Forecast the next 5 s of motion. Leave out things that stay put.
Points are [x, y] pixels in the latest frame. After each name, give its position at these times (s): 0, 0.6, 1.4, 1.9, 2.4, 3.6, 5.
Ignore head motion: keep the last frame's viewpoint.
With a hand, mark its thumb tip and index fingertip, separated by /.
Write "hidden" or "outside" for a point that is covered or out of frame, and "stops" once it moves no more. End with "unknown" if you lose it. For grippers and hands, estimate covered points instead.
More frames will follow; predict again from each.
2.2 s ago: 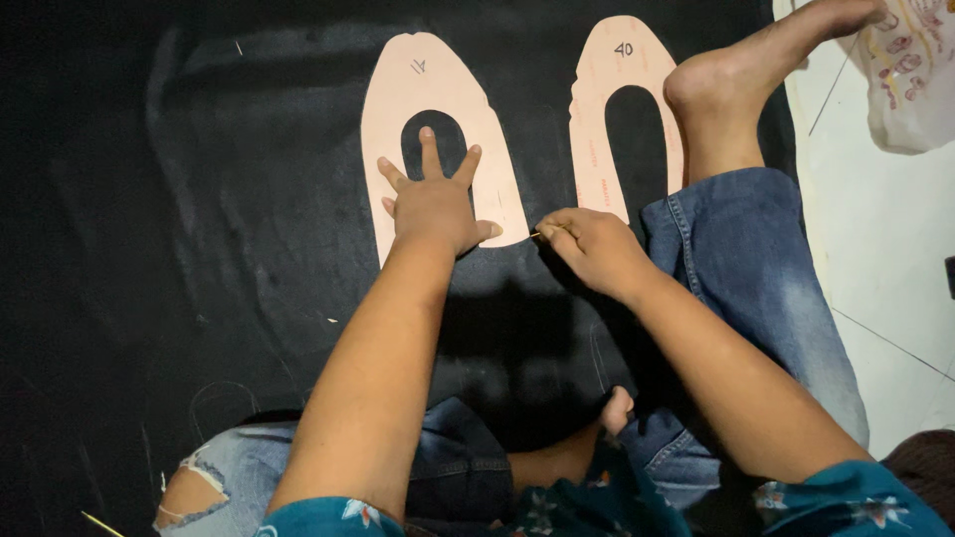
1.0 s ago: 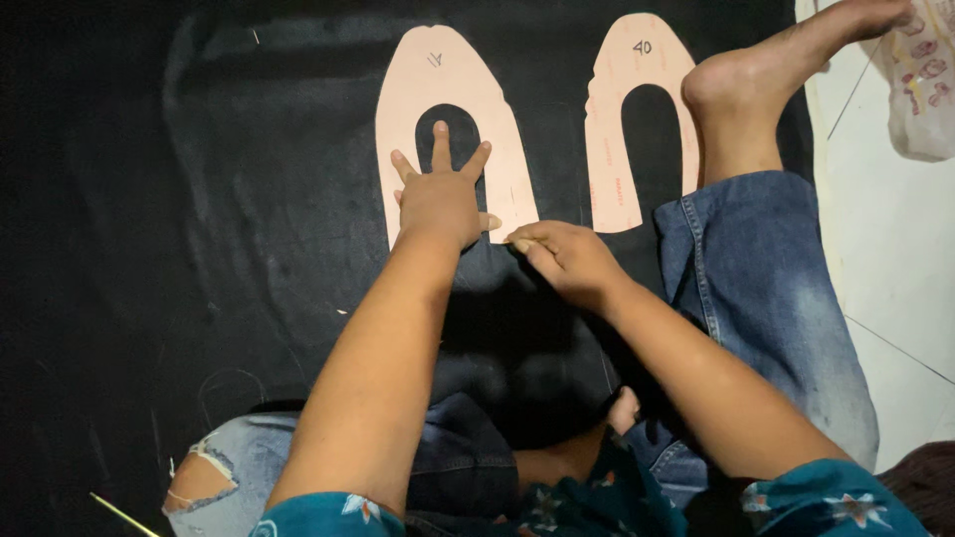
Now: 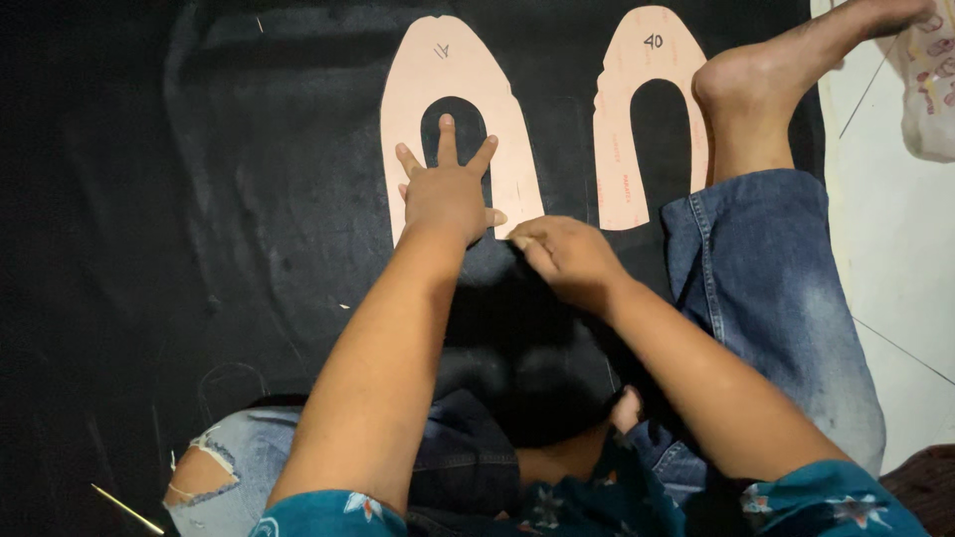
thin gold marking pen: [515, 237] [558, 226] [522, 237] [521, 236] [519, 237] [557, 222] [504, 234]
right hand: [524, 242]/[517, 238] [569, 222]/[563, 217] [537, 245]/[526, 239] [532, 242]/[521, 235] [529, 243]/[521, 237] [568, 222]/[566, 214] [516, 235]/[508, 231]

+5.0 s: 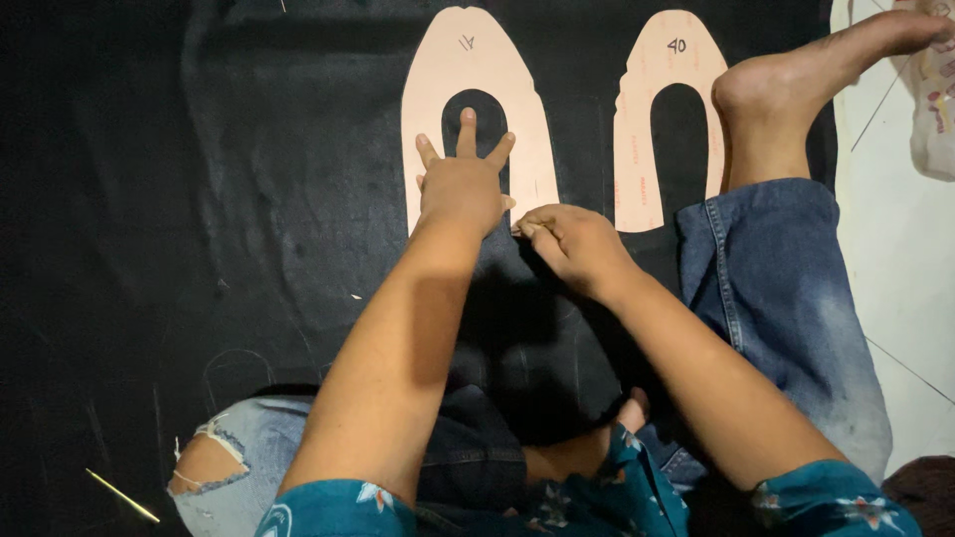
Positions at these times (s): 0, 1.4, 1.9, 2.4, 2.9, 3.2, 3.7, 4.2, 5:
thin gold marking pen: [521, 230] [517, 168] [514, 134] [514, 96] [503, 79] [460, 82] [485, 76] [448, 151] [446, 128]
left hand: [505, 208]/[511, 135] [394, 186]/[437, 130] [402, 194]/[436, 135] [409, 200]/[436, 131] [417, 201]/[439, 133] [402, 198]/[438, 134] [406, 197]/[439, 133] [404, 187]/[438, 130] [409, 200]/[439, 133]
right hand: [533, 232]/[524, 227] [522, 163]/[523, 161] [520, 126]/[523, 125] [517, 86]/[519, 87] [499, 76]/[504, 78] [461, 80]/[463, 74] [482, 72]/[486, 70] [454, 153]/[451, 150] [450, 125]/[450, 122]

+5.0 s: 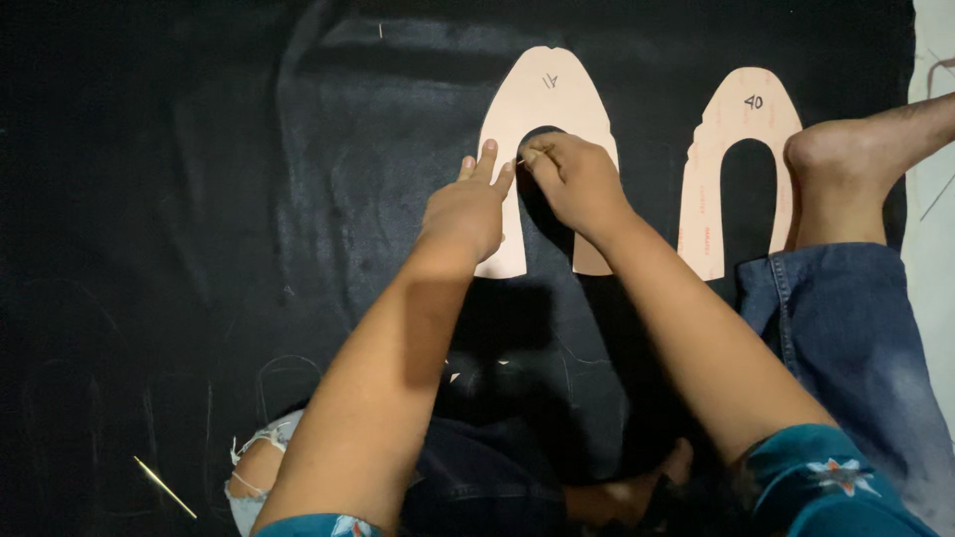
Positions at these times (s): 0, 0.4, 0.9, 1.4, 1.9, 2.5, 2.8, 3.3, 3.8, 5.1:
thin gold marking pen: [524, 160] [528, 235] [525, 260] [523, 157] [534, 259] [536, 270] [537, 267] [523, 275] [517, 275] [531, 276]
left hand: [477, 225]/[512, 163] [483, 226]/[512, 162] [493, 234]/[512, 162] [491, 235]/[513, 161] [508, 241]/[513, 161] stops
right hand: [530, 158]/[527, 154] [535, 237]/[534, 238] [534, 260]/[528, 262] [528, 156]/[528, 152] [546, 263]/[541, 256] [549, 274]/[545, 266] [552, 276]/[545, 268] [534, 282]/[527, 274] [526, 280]/[517, 274] [543, 281]/[534, 271]

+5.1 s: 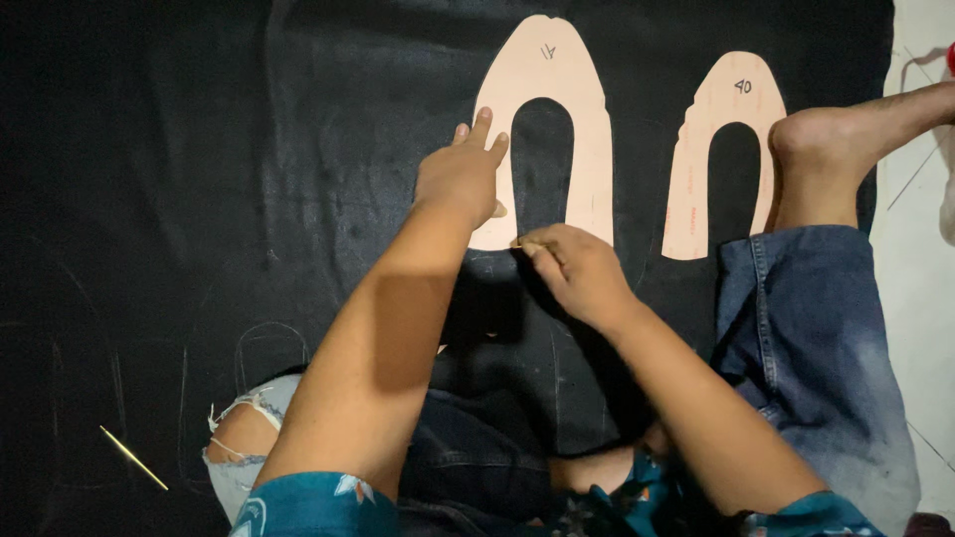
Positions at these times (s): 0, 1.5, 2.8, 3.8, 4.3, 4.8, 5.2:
pink U-shaped shoe pattern marked 41: [543, 82] [541, 71] [561, 314] [650, 229] [612, 232] [463, 255] [409, 261]
thin gold marking pen: [521, 246] hidden hidden hidden hidden hidden [480, 247]
left hand: [498, 213]/[506, 131] [484, 172]/[485, 153] [414, 293]/[397, 247] [446, 446]/[417, 427] [433, 317]/[374, 275] [486, 388]/[472, 383] [307, 287]/[303, 243]
right hand: [533, 251]/[524, 241] [588, 261]/[576, 251] [617, 293]/[606, 276] [730, 282]/[736, 267] [666, 276]/[676, 269] [518, 265]/[514, 251] [453, 263]/[460, 255]

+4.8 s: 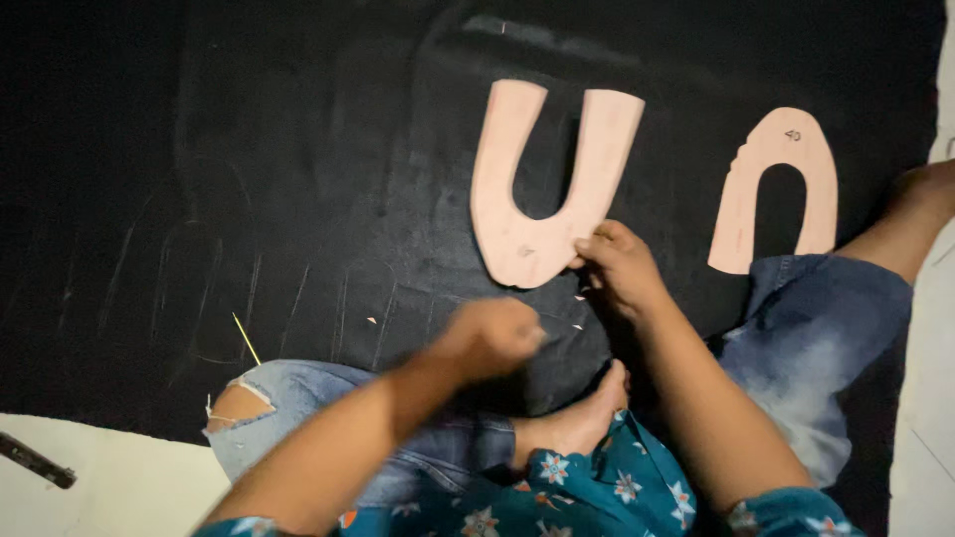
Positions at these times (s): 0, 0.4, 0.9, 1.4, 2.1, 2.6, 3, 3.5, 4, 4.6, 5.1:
pink U-shaped shoe pattern marked 41: [533, 233] [485, 232] [481, 238] stops
thin gold marking pen: hidden [550, 224] [544, 227] [569, 213] [565, 257] stops
left hand: [538, 336]/[525, 335] [407, 233]/[412, 198] [419, 231]/[422, 201] [420, 229]/[422, 201] [413, 224]/[422, 199] stops
right hand: [580, 240]/[577, 231] [525, 233]/[531, 230] [521, 241]/[533, 239] [551, 224]/[549, 207] [547, 231]/[541, 208] stops

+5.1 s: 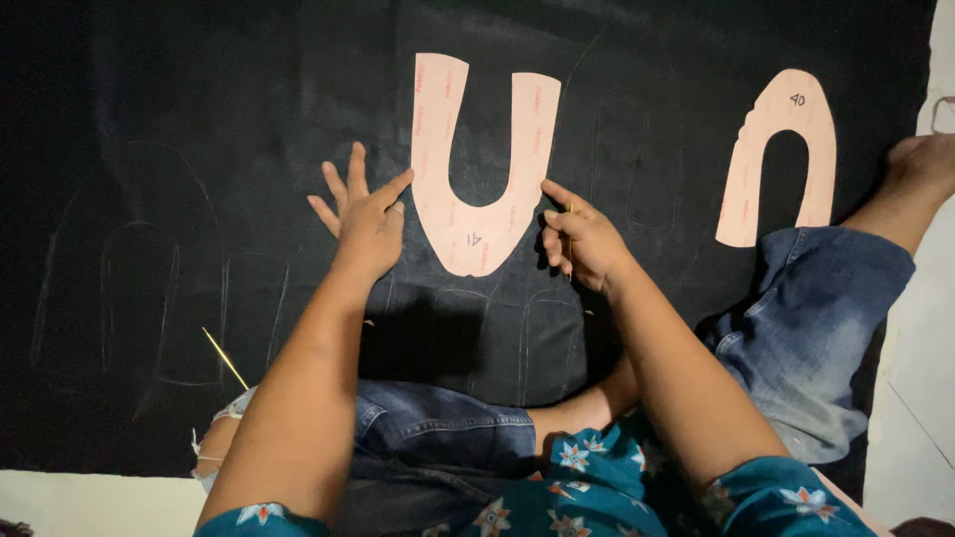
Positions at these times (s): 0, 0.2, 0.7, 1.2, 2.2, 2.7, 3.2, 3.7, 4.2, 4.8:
left hand: [400, 211]/[416, 182] [398, 211]/[415, 180] [398, 211]/[415, 180] [398, 212]/[415, 179] [423, 216]/[415, 180] [424, 221]/[416, 178] [423, 222]/[415, 181] [424, 223]/[416, 181] [423, 223]/[417, 180] [457, 241]/[454, 234]

